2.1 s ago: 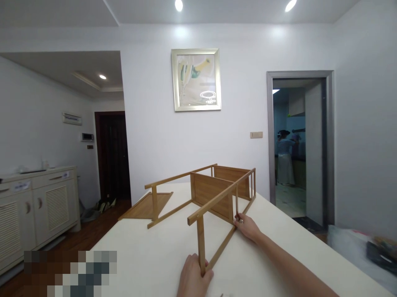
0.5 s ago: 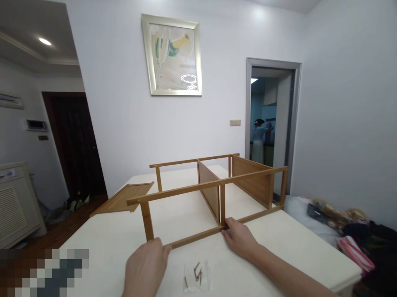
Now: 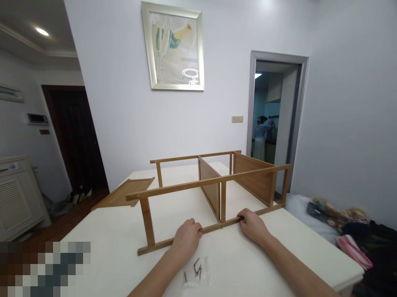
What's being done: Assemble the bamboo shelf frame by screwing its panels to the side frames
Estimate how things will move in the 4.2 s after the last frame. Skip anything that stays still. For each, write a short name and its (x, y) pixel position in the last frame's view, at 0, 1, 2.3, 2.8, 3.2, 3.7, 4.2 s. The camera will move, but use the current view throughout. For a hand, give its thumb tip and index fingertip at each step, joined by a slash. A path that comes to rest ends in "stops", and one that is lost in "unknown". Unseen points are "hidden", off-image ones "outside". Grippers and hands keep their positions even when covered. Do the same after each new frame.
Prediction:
bamboo shelf frame: (210, 189) (195, 199) (193, 196) (193, 196) (193, 196) (191, 193) (191, 193)
left hand: (198, 231)/(200, 233) (190, 244)/(194, 246) (187, 240)/(189, 244) (187, 239)/(189, 241) (196, 242)/(198, 250) (193, 239)/(194, 238) (185, 229)/(188, 235)
right hand: (244, 220)/(237, 218) (226, 235)/(222, 234) (221, 236)/(216, 228) (214, 233)/(213, 234) (215, 232)/(213, 232) (215, 229)/(211, 227) (215, 233)/(213, 220)

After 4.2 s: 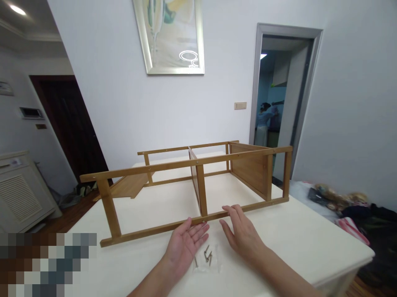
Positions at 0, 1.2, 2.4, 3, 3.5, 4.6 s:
right hand: (224, 220)/(221, 208) (214, 249)/(206, 243) (214, 246)/(208, 241) (211, 244)/(210, 242) (211, 242)/(212, 246) (216, 243)/(212, 242)

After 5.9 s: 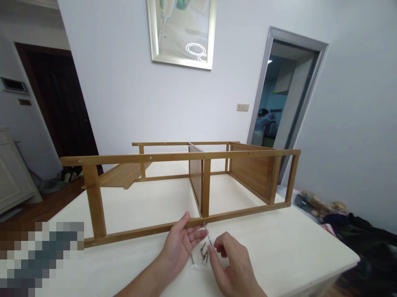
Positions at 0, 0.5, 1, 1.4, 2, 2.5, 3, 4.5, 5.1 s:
right hand: (214, 247)/(216, 254) (212, 245)/(211, 244) (216, 250)/(211, 238) (214, 249)/(208, 240) (210, 246)/(210, 242) (210, 240)/(211, 248) (214, 242)/(216, 230) (211, 243)/(211, 246) (213, 240)/(217, 248)

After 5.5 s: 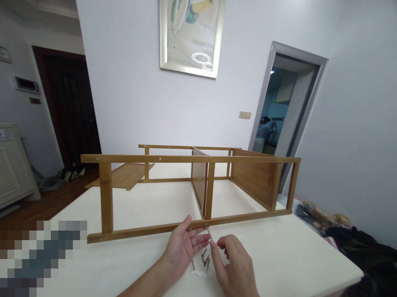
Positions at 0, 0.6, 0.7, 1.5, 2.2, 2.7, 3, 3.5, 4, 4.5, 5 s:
right hand: (215, 243)/(218, 251) (212, 244)/(214, 254) (213, 243)/(216, 254) (215, 247)/(208, 242) (214, 244)/(213, 239) (215, 247)/(212, 249) (215, 247)/(212, 249) (217, 246)/(211, 249) (219, 245)/(210, 238) (220, 246)/(209, 235) (217, 240)/(213, 234)

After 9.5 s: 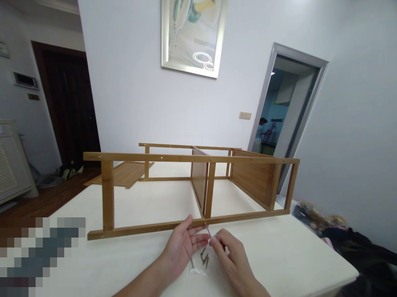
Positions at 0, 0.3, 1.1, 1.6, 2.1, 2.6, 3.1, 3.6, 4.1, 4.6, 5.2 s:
bamboo shelf frame: (200, 181) (200, 181) (201, 181) (200, 180) (198, 181) (198, 183) (198, 182) (204, 189) stops
left hand: (194, 214)/(203, 223) (194, 214)/(203, 222) (194, 214)/(204, 223) (193, 214)/(203, 221) (188, 212)/(195, 220) (187, 210)/(195, 219) (191, 211)/(196, 221) (190, 222)/(191, 223) (189, 232)/(190, 234) (190, 238)/(189, 240) (194, 236)/(187, 241)
right hand: (213, 236)/(215, 250) (212, 235)/(216, 252) (214, 238)/(213, 236) (213, 236)/(212, 240) (212, 228)/(215, 236) (218, 221)/(215, 227) (220, 221)/(216, 226) (223, 227)/(216, 228) (225, 234)/(219, 235) (226, 239)/(220, 240) (225, 244)/(220, 243)

